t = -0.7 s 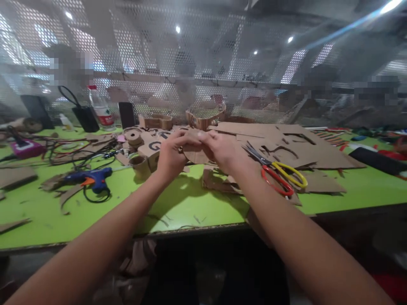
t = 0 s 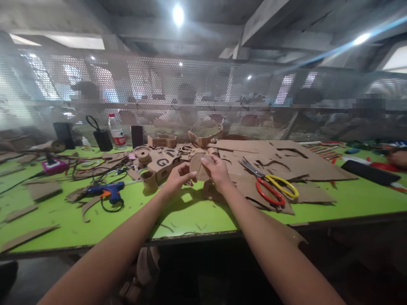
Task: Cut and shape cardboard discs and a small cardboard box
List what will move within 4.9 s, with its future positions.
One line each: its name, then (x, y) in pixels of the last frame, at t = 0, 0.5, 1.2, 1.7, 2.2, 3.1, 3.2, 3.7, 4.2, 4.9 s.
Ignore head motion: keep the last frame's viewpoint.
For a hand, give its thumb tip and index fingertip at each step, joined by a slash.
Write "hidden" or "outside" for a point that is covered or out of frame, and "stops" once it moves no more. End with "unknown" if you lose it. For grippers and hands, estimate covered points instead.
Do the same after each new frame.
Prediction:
round cardboard disc: (199, 166) (188, 160) (193, 164) (194, 165) (195, 171) (191, 170) (190, 170) (187, 171) stops
taped cardboard sheet with cutouts: (249, 190) (249, 190) (246, 199) (242, 190) (239, 188) stops
left hand: (199, 171)/(195, 171) (185, 161)/(183, 164) (189, 163)/(184, 168) (190, 164)/(186, 169) (190, 163)/(185, 172) (186, 162)/(188, 165) (185, 161)/(188, 165) (185, 161)/(188, 166) (186, 164)/(186, 166) (189, 167)/(186, 169)
right hand: (201, 156)/(201, 156) (202, 133)/(198, 140) (281, 240)/(260, 228) (286, 223)/(276, 218) (208, 149)/(208, 155) (197, 164)/(196, 168) (196, 165)/(195, 170) (192, 169)/(192, 173) (191, 171)/(191, 175) (190, 174)/(190, 178)

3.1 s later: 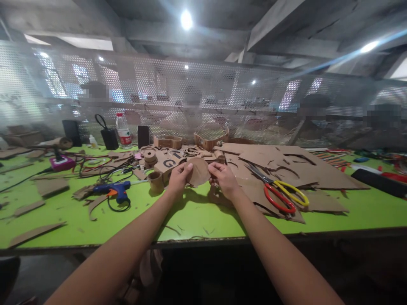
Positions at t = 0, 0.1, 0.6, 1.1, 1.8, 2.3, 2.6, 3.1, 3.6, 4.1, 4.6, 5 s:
left hand: (195, 164)/(195, 167) (193, 162)/(195, 167) (193, 162)/(196, 167) (194, 165)/(193, 168) (197, 169)/(193, 170) (198, 170)/(194, 171) (196, 169)/(190, 168) (204, 175)/(195, 182) (203, 168)/(200, 178) (203, 177)/(198, 179) (196, 163)/(192, 173) (193, 162)/(191, 167)
right hand: (205, 165)/(204, 170) (203, 167)/(203, 171) (200, 171)/(199, 174) (199, 172)/(198, 176) (197, 176)/(197, 180) (196, 178)/(197, 182) (196, 174)/(198, 179) (194, 178)/(199, 184) (199, 173)/(197, 176) (195, 175)/(197, 178) (201, 168)/(197, 167) (202, 167)/(201, 165)

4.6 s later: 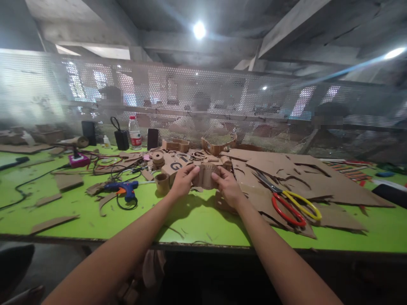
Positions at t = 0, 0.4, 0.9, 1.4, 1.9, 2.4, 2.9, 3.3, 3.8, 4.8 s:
round cardboard disc: (205, 176) (202, 176) (202, 185) (200, 177) (200, 169) (203, 172) (203, 173) (202, 167) (198, 169) (205, 177)
peeled round paper layer: hidden hidden hidden (207, 180) (237, 165) hidden hidden hidden hidden hidden
left hand: (202, 167)/(198, 177) (200, 166)/(197, 170) (207, 174)/(202, 181) (195, 167)/(196, 169) (191, 164)/(192, 167) (196, 166)/(197, 169) (199, 169)/(199, 173) (195, 165)/(196, 170) (195, 165)/(194, 164) (201, 167)/(200, 175)
right hand: (207, 172)/(204, 171) (209, 171)/(208, 169) (200, 181)/(204, 183) (204, 177)/(207, 179) (243, 161)/(244, 160) (206, 175)/(208, 171) (204, 177)/(206, 181) (219, 167)/(220, 169) (210, 172)/(214, 178) (211, 171)/(213, 175)

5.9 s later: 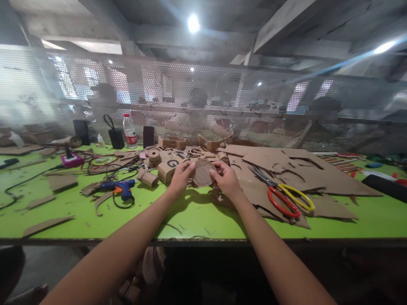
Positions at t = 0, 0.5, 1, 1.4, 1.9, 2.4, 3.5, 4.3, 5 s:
round cardboard disc: (202, 173) (200, 178) (189, 216) (191, 221) (192, 225) stops
slim craft knife: hidden hidden (228, 184) (236, 172) (206, 205) (200, 213) (200, 213) (239, 198) (248, 210)
left hand: (196, 162)/(197, 168) (195, 166)/(194, 165) (189, 206)/(189, 202) (184, 245)/(193, 232) (175, 240)/(193, 233) (177, 246)/(194, 234) (176, 242)/(194, 231) (175, 236)/(194, 221) (179, 234)/(196, 221)
right hand: (207, 167)/(207, 169) (246, 160)/(245, 167) (224, 185)/(227, 185) (239, 178)/(235, 176) (208, 204)/(207, 211) (207, 214)/(206, 216) (208, 215)/(207, 218) (201, 209)/(203, 215) (208, 216)/(208, 219)

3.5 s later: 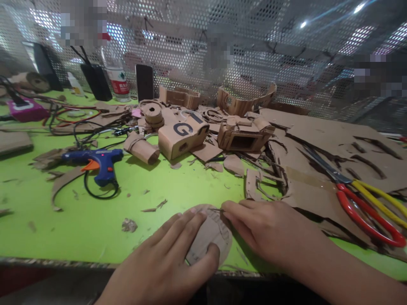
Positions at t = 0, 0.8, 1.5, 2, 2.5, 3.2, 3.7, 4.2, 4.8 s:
round cardboard disc: (209, 236) (208, 236) (215, 243) (224, 246) (225, 246) (232, 248) (237, 251) (240, 249) (240, 249)
slim craft knife: (218, 210) (305, 206) (322, 230) (317, 219) (350, 254) (355, 253) (364, 249) (368, 258) (233, 216)
left hand: (182, 260)/(212, 246) (181, 252)/(212, 228) (189, 256)/(217, 233) (196, 257)/(224, 232) (196, 257)/(224, 232) (193, 261)/(229, 232) (203, 262)/(233, 234) (205, 258)/(235, 229) (198, 257)/(234, 232)
right hand: (232, 216)/(229, 219) (224, 208)/(225, 216) (234, 219)/(231, 221) (233, 220)/(234, 221) (250, 228)/(239, 232) (254, 227)/(243, 232) (254, 222)/(245, 228) (259, 225)/(251, 230) (251, 219)/(253, 227)

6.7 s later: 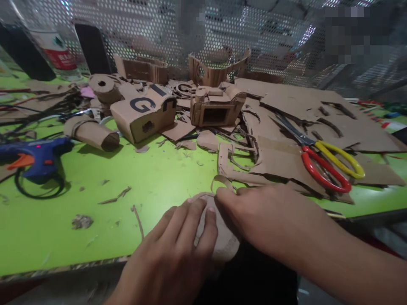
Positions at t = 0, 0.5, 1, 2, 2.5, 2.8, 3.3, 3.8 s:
round cardboard disc: (218, 229) (222, 229) (225, 232) (237, 233) (240, 233) (245, 236) (250, 237) (215, 222)
slim craft knife: (335, 215) (350, 231) (367, 236) (360, 210) (376, 226) (372, 217) (384, 227) (296, 172)
left hand: (184, 241)/(212, 210) (187, 237)/(216, 209) (188, 240)/(216, 214) (205, 237)/(224, 216) (203, 237)/(225, 224) (206, 237)/(228, 224) (211, 241)/(231, 231) (195, 229)/(206, 208)
right hand: (240, 200)/(232, 209) (245, 208)/(233, 213) (249, 210)/(235, 209) (256, 207)/(243, 208) (259, 208)/(249, 213) (262, 206)/(253, 212) (266, 211)/(257, 216) (223, 190)/(218, 193)

